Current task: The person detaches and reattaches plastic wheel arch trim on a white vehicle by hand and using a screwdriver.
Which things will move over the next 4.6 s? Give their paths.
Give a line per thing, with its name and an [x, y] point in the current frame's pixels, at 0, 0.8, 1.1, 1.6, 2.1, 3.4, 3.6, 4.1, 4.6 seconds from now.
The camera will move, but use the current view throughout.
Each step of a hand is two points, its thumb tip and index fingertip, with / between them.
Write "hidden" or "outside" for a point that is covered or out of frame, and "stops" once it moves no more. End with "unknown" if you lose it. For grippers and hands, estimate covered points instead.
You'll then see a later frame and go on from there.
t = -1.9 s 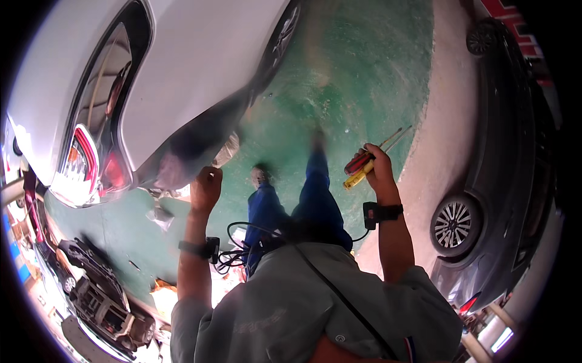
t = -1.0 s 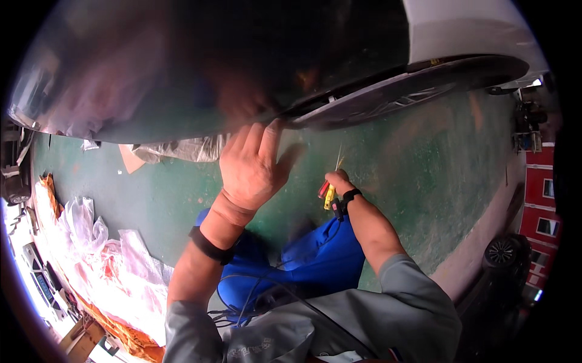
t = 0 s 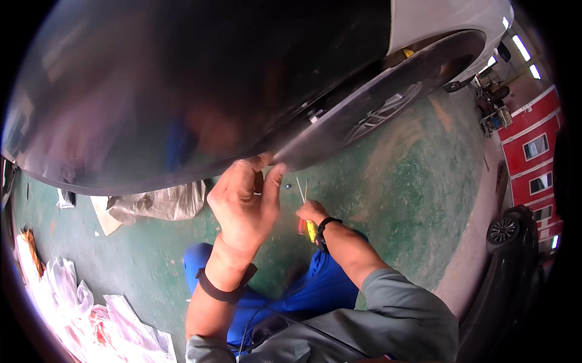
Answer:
red and yellow screwdrivers: [307, 216] [296, 220] [288, 218] [288, 208] stops
black plastic wheel arch trim: [396, 77] [385, 61] [383, 50] [396, 52] [410, 66] [395, 84] [374, 69] [311, 28] outside
left hand: [279, 168]/[267, 166] [266, 153]/[245, 163] [262, 156]/[246, 149] unknown
right hand: [299, 212]/[305, 210] [295, 219]/[296, 218] [290, 216]/[290, 214] [329, 119]/[373, 91] [325, 103]/[359, 86] [421, 82]/[390, 62] [399, 78]/[374, 64] [255, 121]/[284, 105] [261, 121]/[280, 101]

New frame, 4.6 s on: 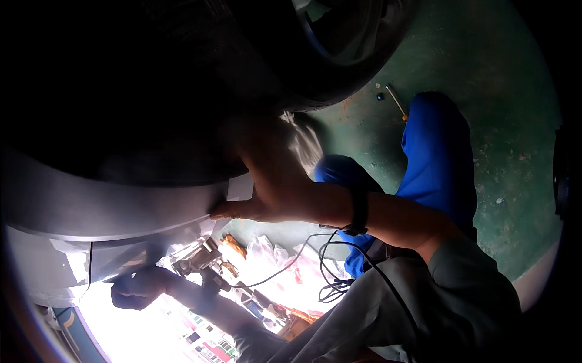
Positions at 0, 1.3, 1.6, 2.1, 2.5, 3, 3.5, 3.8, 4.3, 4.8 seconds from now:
black plastic wheel arch trim: [82, 207] [60, 244] [72, 254] [58, 240] [74, 227] [142, 148] [145, 112] [154, 3] [178, 41] [203, 27]
left hand: [111, 284]/[116, 278] [118, 295]/[127, 289] unknown
right hand: [220, 212]/[233, 150] [205, 253]/[205, 192] [218, 262]/[216, 208] [205, 237]/[202, 169] [199, 244]/[183, 176] [213, 219]/[204, 151] [224, 213]/[215, 150] [146, 136]/[174, 79] [110, 177]/[147, 124] [116, 224]/[123, 112]

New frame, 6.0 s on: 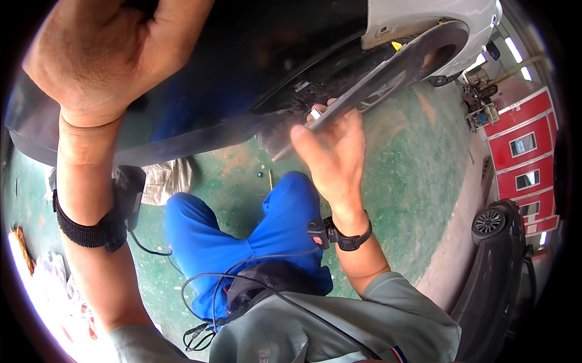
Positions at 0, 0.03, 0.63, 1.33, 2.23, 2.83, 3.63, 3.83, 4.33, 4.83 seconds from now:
black plastic wheel arch trim: [387, 73] [387, 73] [387, 74] [385, 75] [389, 70] [366, 60] [377, 35] [376, 26] [361, 23] [349, 38]
left hand: outside outside outside outside outside outside [258, 69]/[232, 81] [265, 115]/[243, 123] [255, 116]/[236, 129] [248, 120]/[227, 135]
right hand: [295, 132]/[327, 99] [295, 132]/[326, 99] [294, 135]/[327, 104] [295, 138]/[328, 106] [292, 131]/[326, 101] [288, 97]/[311, 88] [359, 56]/[346, 50] [340, 48]/[330, 43] [498, 134]/[476, 148] [404, 56]/[398, 83]

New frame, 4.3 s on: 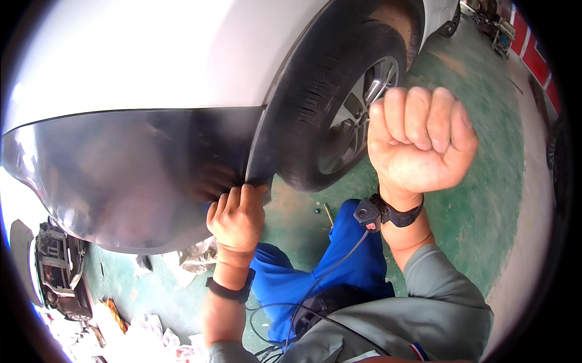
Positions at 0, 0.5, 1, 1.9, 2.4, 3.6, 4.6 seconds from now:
red and yellow screwdrivers: [330, 218] [330, 218] [330, 218] [330, 218] [330, 218] [318, 224] hidden
black plastic wheel arch trim: [286, 77] [284, 100] [303, 113] [283, 94] [268, 106] stops
left hand: [261, 185]/[247, 202] [257, 190]/[243, 208] [232, 206]/[231, 218] [222, 209]/[220, 219] [219, 205]/[218, 214] [268, 251]/[274, 252] unknown
right hand: [462, 112]/[441, 145] [314, 100]/[334, 120] [287, 230]/[298, 220] [265, 141]/[281, 122] [284, 220]/[289, 218] [324, 235]/[325, 235] outside

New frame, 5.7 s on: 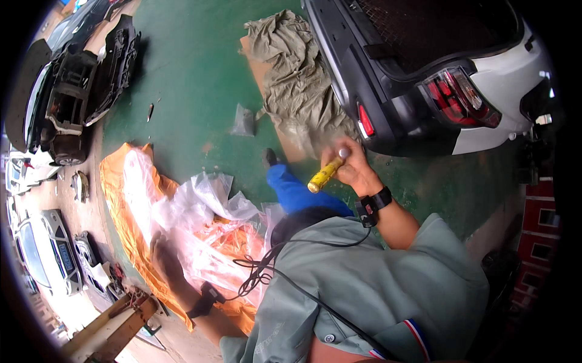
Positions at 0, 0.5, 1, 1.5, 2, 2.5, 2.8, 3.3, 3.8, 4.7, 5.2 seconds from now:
red and yellow screwdrivers: [333, 166] [226, 37] outside outside outside outside outside outside outside outside outside
left hand: [164, 241]/[162, 233] [157, 235]/[158, 235] [100, 109]/[103, 111] [129, 12]/[130, 14] outside outside outside outside outside outside outside
right hand: [338, 140]/[338, 147] [233, 11]/[232, 16] outside outside outside outside outside outside outside outside outside

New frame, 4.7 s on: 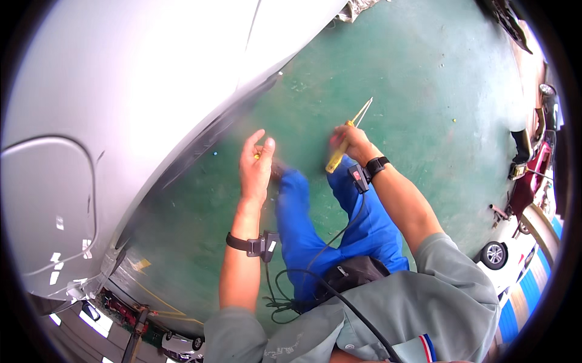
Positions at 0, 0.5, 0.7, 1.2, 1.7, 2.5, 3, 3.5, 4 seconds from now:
red and yellow screwdrivers: [345, 142] [316, 98] [313, 87] [281, 67] stops
black plastic wheel arch trim: [195, 150] [206, 121] [219, 81] [255, 29] [257, 56] stops
small yellow plastic clips: [257, 156] [251, 113] [256, 87] [277, 53] hidden hidden hidden hidden hidden
left hand: [272, 141]/[266, 135] [261, 101]/[252, 98] [263, 76]/[253, 73] [283, 45]/[279, 49] [293, 50]/[288, 46] [283, 40]/[284, 36] [283, 41]/[277, 33] [287, 37]/[277, 31] [288, 36]/[278, 32]
right hand: [337, 129]/[338, 129] [315, 101]/[317, 101] [310, 91]/[311, 90] [305, 49]/[307, 47] [283, 52]/[286, 37] [288, 45]/[286, 38] [289, 47]/[289, 38] [289, 48]/[292, 37] [288, 50]/[295, 37]

